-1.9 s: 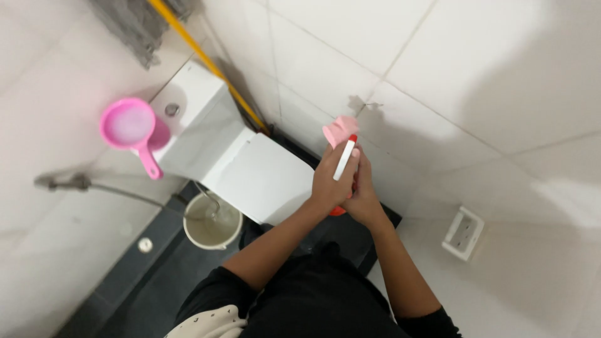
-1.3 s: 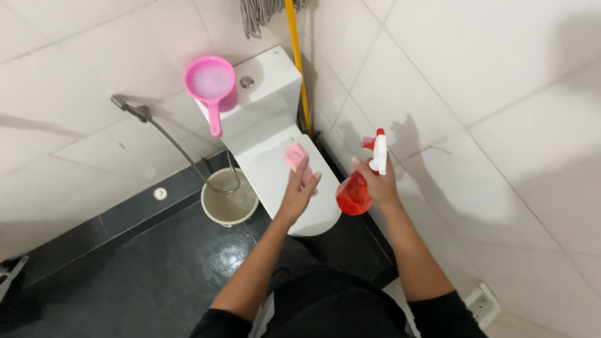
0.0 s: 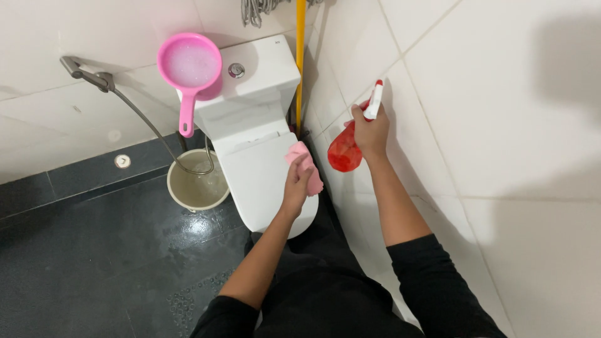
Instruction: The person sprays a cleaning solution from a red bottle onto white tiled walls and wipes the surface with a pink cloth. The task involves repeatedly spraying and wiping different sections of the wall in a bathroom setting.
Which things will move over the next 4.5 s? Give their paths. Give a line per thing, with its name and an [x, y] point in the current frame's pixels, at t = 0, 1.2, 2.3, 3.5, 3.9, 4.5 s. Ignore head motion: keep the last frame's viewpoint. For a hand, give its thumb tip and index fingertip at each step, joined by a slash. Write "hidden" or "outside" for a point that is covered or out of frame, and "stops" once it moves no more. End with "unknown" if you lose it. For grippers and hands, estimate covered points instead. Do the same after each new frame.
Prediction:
red spray bottle with white nozzle: [352, 140] [351, 158] [366, 176] [369, 163] [377, 190] [384, 192]
pink cloth: [306, 168] [327, 90] outside [364, 56] [338, 109] [299, 190]
left hand: [310, 169]/[304, 155] [324, 103]/[326, 98] outside [381, 57]/[372, 53] unknown
right hand: [356, 105]/[360, 106] [347, 131]/[350, 131] [362, 156]/[363, 156] [373, 149]/[383, 133] [382, 178]/[389, 164] [392, 165]/[393, 163]

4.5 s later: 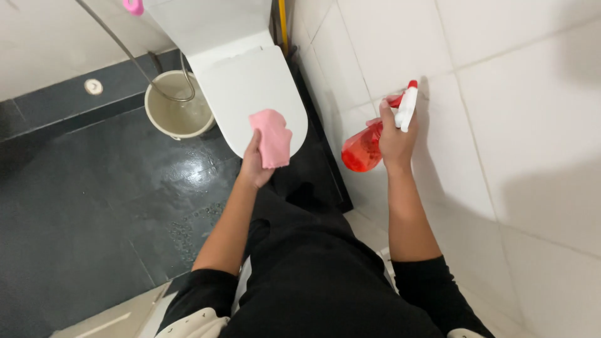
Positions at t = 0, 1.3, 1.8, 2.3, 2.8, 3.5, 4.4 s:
red spray bottle with white nozzle: [372, 140] [384, 173] [385, 170] [384, 176] [379, 188] [388, 237] [385, 238]
pink cloth: [272, 137] outside outside [319, 76] [286, 154] [344, 183] [435, 155]
left hand: [256, 127]/[276, 123] outside outside unknown
right hand: [384, 105]/[385, 102] [390, 150]/[392, 145] [391, 150]/[393, 145] [390, 157]/[392, 146] [397, 162]/[401, 158] [408, 218]/[412, 215] [404, 221]/[406, 220]

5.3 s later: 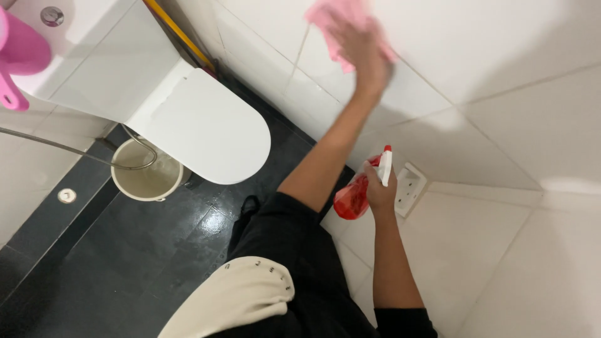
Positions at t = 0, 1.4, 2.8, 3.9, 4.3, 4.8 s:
red spray bottle with white nozzle: [359, 192] [365, 170] hidden [98, 33] [252, 122] [496, 232]
pink cloth: [346, 30] [265, 49] [83, 165] [287, 179] [347, 209] [447, 266]
left hand: [309, 35]/[308, 35] [274, 55]/[278, 58] [67, 172]/[88, 158] [94, 9]/outside [263, 104]/[268, 79] [512, 234]/[536, 229]
right hand: [369, 163]/[372, 161] [364, 144]/[365, 140] unknown

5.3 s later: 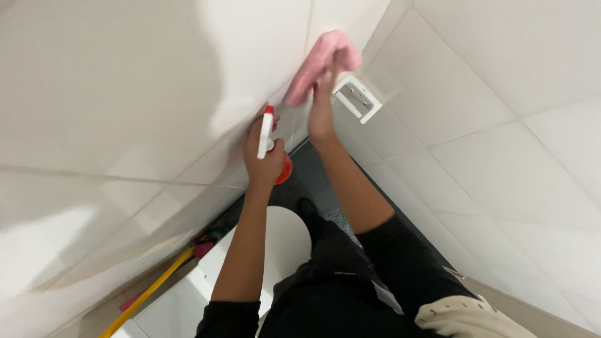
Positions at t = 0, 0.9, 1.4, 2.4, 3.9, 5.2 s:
red spray bottle with white nozzle: [275, 150] [275, 157] [265, 181] [236, 323] [249, 300] [251, 257]
pink cloth: [322, 64] [354, 59] [318, 49] [264, 242] outside [219, 230]
left hand: [278, 140]/[273, 116] [276, 152]/[273, 123] [266, 167]/[262, 142] [235, 311]/[217, 289] outside [201, 241]/[205, 229]
right hand: [334, 75]/[341, 57] [359, 54]/[356, 43] [340, 42]/[334, 38] [255, 220]/[250, 218] [221, 313]/[213, 298] [231, 259]/[228, 253]

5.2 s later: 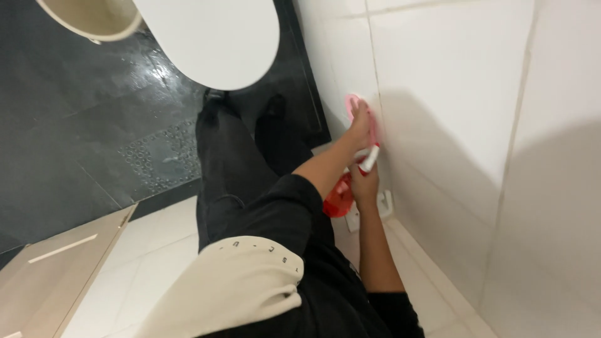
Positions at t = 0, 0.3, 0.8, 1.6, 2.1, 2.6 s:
red spray bottle with white nozzle: [346, 189] [345, 189] [354, 194] [349, 188] [349, 139] [352, 122]
pink cloth: [361, 115] [347, 7] outside [375, 109] [240, 77] [277, 81]
left hand: [361, 93]/[366, 93] [353, 12]/[345, 1] outside [371, 90]/[382, 96] [225, 67]/[235, 52] [269, 78]/[280, 71]
right hand: [351, 164]/[356, 160] [355, 167]/[359, 165] [363, 167]/[366, 164] [364, 165]/[369, 160] [359, 105]/[364, 105] [362, 88]/[367, 91]

